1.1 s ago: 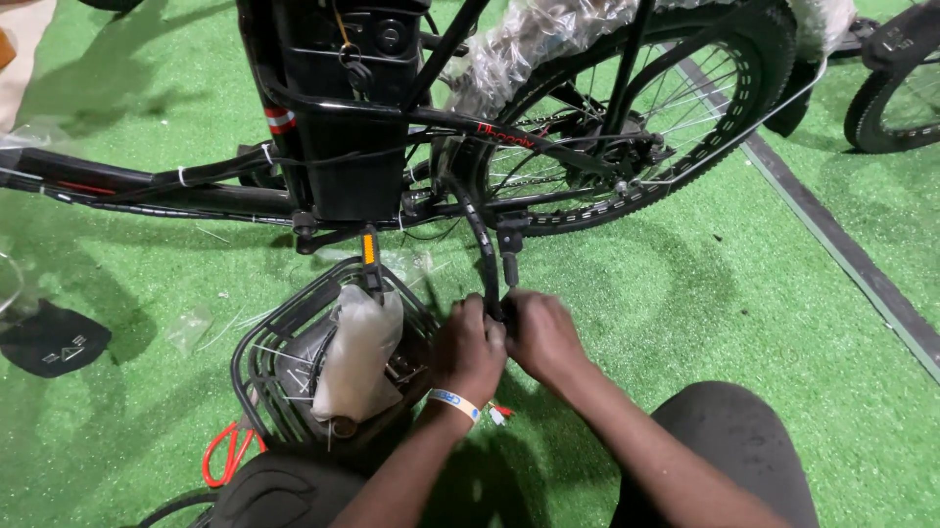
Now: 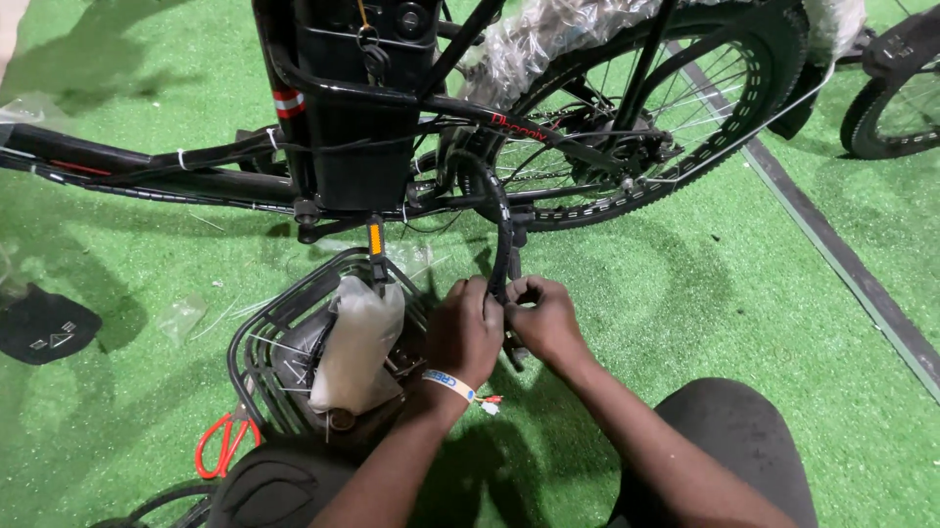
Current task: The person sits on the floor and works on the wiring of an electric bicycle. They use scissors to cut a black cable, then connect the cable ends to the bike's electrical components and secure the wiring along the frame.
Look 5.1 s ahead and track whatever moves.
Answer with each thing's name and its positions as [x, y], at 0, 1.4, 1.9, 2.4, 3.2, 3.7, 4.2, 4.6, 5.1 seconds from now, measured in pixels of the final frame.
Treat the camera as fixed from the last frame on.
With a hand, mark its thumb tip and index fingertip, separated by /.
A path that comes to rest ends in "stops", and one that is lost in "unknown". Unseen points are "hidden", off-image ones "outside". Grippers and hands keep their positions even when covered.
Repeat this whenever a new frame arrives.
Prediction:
black spiral-wrapped cable bundle: [501, 264] [495, 260] [473, 266] [476, 266] [488, 266] [464, 269] [497, 264] [459, 264] [513, 266]
left hand: [487, 301]/[487, 302] [486, 302]/[480, 294] [485, 318]/[478, 324] [482, 312]/[474, 315] [476, 313]/[472, 322] [476, 324]/[474, 321] [486, 316]/[479, 320] [483, 317]/[480, 320] [498, 323]/[486, 320]
right hand: [507, 307]/[507, 303] [501, 312]/[497, 306] [503, 323]/[493, 308] [506, 310]/[490, 304] [501, 318]/[496, 306] [496, 327]/[491, 321] [496, 323]/[497, 311] [501, 323]/[495, 317] [503, 322]/[507, 313]

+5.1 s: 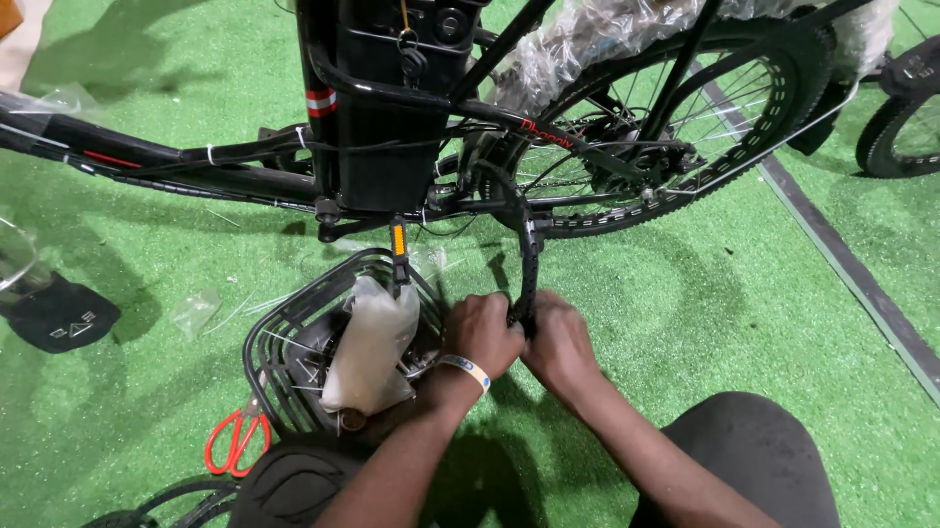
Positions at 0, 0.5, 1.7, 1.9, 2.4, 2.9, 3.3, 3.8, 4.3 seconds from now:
black spiral-wrapped cable bundle: [530, 271] [524, 270] [499, 270] [515, 271] [523, 266] [455, 276] [488, 276] [503, 271] [495, 274]
left hand: [514, 327]/[502, 324] [513, 322]/[506, 324] [505, 325]/[500, 316] [502, 323]/[499, 314] [507, 317]/[503, 305] [498, 334]/[490, 333] [504, 322]/[500, 323] [502, 325]/[497, 320] [489, 335]/[488, 336]
right hand: [519, 327]/[523, 318] [520, 325]/[522, 317] [519, 328]/[520, 323] [516, 327]/[519, 320] [523, 340]/[512, 328] [522, 337]/[511, 325] [522, 331]/[515, 318] [517, 334]/[508, 331] [528, 339]/[529, 321]

